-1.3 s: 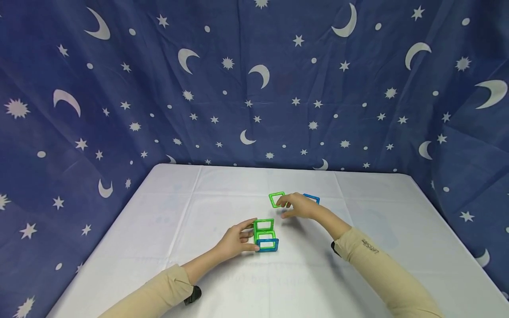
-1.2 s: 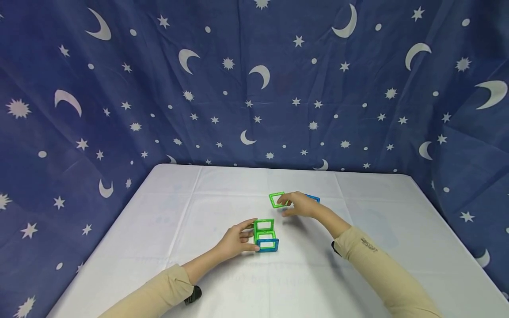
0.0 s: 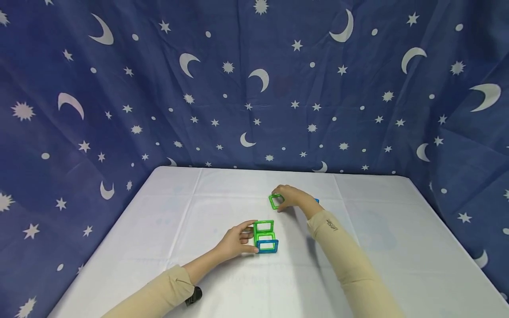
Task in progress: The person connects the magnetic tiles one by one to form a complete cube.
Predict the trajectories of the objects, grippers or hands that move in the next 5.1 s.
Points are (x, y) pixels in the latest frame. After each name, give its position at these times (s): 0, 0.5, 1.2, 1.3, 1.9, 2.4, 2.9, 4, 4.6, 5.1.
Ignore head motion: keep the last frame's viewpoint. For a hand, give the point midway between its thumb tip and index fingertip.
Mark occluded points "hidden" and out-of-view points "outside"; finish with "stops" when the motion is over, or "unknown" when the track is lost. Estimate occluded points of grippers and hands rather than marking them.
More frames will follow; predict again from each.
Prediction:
green square magnetic tile: (277, 201) (276, 202) (280, 202) (281, 202) (285, 205) (289, 211) (285, 219) (278, 234) stops
right hand: (274, 203) (274, 203) (277, 203) (277, 202) (281, 205) (287, 211) (283, 219) (275, 235) stops

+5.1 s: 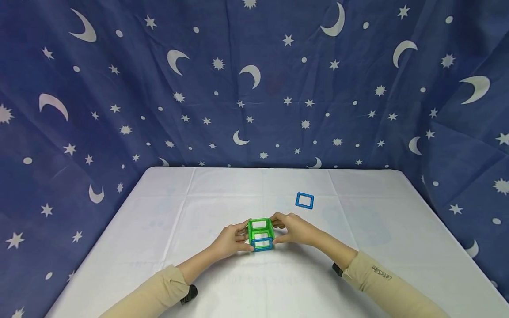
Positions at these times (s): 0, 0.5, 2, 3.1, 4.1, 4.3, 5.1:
right hand: (269, 233) (270, 231) (299, 200) (304, 199) (305, 203) (305, 204) (303, 209)

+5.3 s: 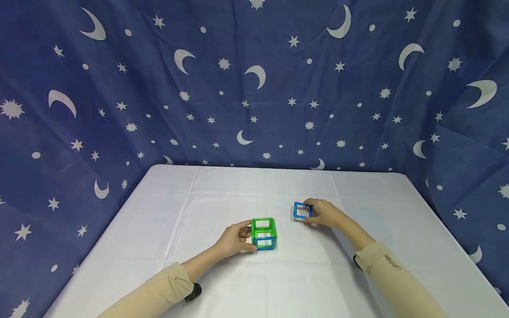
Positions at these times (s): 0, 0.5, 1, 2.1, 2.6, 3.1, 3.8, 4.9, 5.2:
blue square magnetic tile: (302, 211) (294, 213) (280, 212) (264, 226) stops
right hand: (303, 212) (294, 213) (280, 214) (264, 227) (264, 228) (264, 228) (265, 225) (268, 229) (269, 227)

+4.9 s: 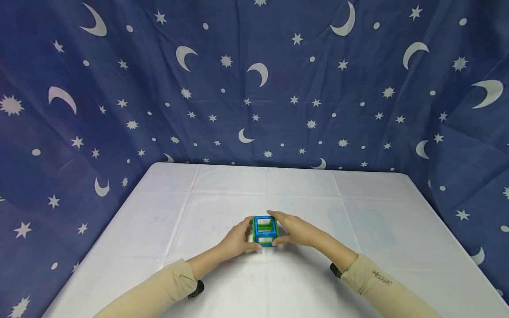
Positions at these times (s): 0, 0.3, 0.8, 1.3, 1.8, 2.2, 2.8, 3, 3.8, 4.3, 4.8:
right hand: (269, 228) (270, 227) (270, 228) (270, 229) (269, 228) (269, 229) (270, 227) (273, 225) (290, 222) (281, 225) (280, 226)

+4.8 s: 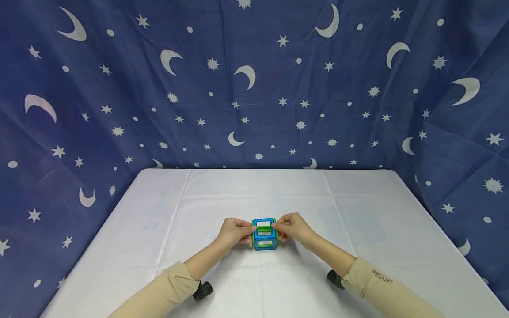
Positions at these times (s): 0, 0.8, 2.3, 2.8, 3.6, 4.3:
green square magnetic tile: (277, 232) (277, 233) (277, 228) (269, 221) stops

